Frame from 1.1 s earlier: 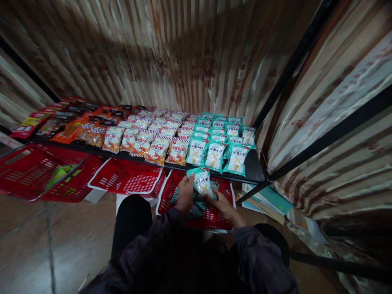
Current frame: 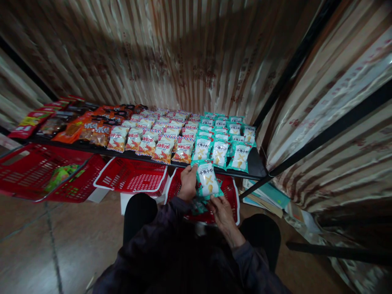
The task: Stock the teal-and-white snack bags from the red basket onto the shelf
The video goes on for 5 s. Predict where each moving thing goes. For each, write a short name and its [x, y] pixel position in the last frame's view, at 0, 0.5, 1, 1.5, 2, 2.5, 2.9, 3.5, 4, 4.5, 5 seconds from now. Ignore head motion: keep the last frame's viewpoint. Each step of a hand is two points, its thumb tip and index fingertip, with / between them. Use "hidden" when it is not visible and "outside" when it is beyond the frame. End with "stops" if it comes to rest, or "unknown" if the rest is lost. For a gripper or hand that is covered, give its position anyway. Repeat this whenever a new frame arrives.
teal-and-white snack bag: [208, 180] [210, 179] [208, 179] [207, 181] [205, 184] [202, 186] [203, 187] [207, 186] [209, 187] [207, 183] [206, 186]
left hand: [199, 163]/[198, 168] [202, 161]/[199, 169] [201, 161]/[198, 170] [197, 164]/[194, 167] [197, 167]/[195, 167] [195, 169]/[192, 169] [198, 169]/[197, 169] [198, 166]/[197, 169] [197, 169]/[198, 168] [193, 169]/[194, 168] [187, 168]/[192, 166]
right hand: [211, 196]/[213, 195] [213, 195]/[215, 193] [207, 197]/[210, 194] [209, 197]/[212, 194] [209, 202]/[212, 197] [218, 198]/[218, 200] [220, 197]/[222, 198] [224, 196]/[227, 196] [228, 195]/[232, 194] [223, 203]/[223, 202] [213, 213]/[205, 211]

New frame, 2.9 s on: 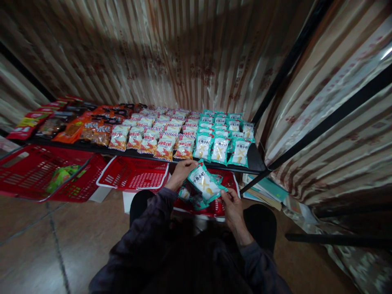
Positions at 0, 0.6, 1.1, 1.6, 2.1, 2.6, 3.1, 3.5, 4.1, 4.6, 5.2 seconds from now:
left hand: [200, 165]/[198, 165] [199, 162]/[199, 165] [198, 165]/[199, 164] [195, 164]/[195, 164] [189, 164]/[194, 162] [196, 164]/[197, 165] [194, 164]/[195, 163] [197, 166]/[197, 164] [198, 163]/[199, 164] [195, 163]/[197, 163] [197, 168]/[198, 164]
right hand: [222, 191]/[224, 192] [226, 189]/[228, 189] [230, 188]/[233, 188] [225, 196]/[225, 195] [216, 205]/[208, 204] [214, 205]/[205, 203] [216, 200]/[216, 196] [220, 190]/[225, 189] [223, 190]/[227, 194] stops

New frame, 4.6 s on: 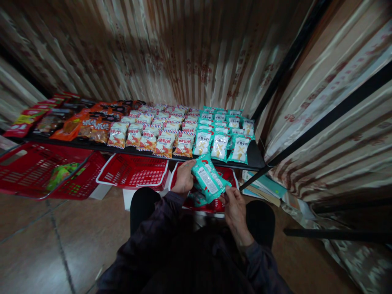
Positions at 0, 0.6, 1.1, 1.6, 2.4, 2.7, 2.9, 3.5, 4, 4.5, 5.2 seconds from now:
left hand: [195, 160]/[196, 160] [197, 165]/[198, 161] [200, 161]/[198, 163] [202, 164]/[199, 168] [197, 164]/[194, 168] [198, 165]/[195, 169] [197, 166]/[194, 170] [196, 170]/[195, 172] [200, 165]/[197, 169] [203, 164]/[201, 167] [207, 159]/[203, 163]
right hand: [227, 187]/[227, 193] [225, 188]/[228, 193] [226, 190]/[228, 195] [234, 186]/[233, 193] [225, 191]/[229, 184] [223, 193]/[221, 190] [222, 196]/[218, 186] [213, 199]/[212, 185] [220, 191]/[223, 182] [222, 188]/[222, 183] [219, 193]/[223, 183]

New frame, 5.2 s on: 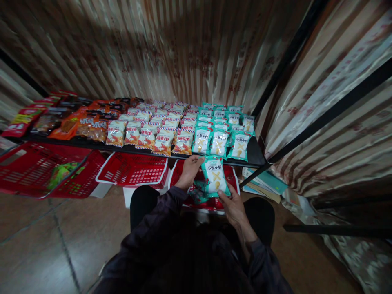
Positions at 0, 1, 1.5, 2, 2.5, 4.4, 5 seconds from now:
teal-and-white snack bag: [216, 176] [222, 175] [226, 173] [231, 171] [237, 172] [255, 143] [254, 136]
left hand: [206, 157]/[202, 161] [226, 168]/[221, 165] [228, 167]/[225, 164] [233, 164]/[229, 162] [239, 167]/[235, 165] [251, 140]/[248, 136] [250, 134]/[246, 131]
right hand: [219, 191]/[222, 180] [224, 189]/[228, 177] [228, 188]/[231, 178] [238, 185]/[237, 178] [244, 181]/[240, 175] [258, 150]/[264, 143] [257, 143]/[262, 137]

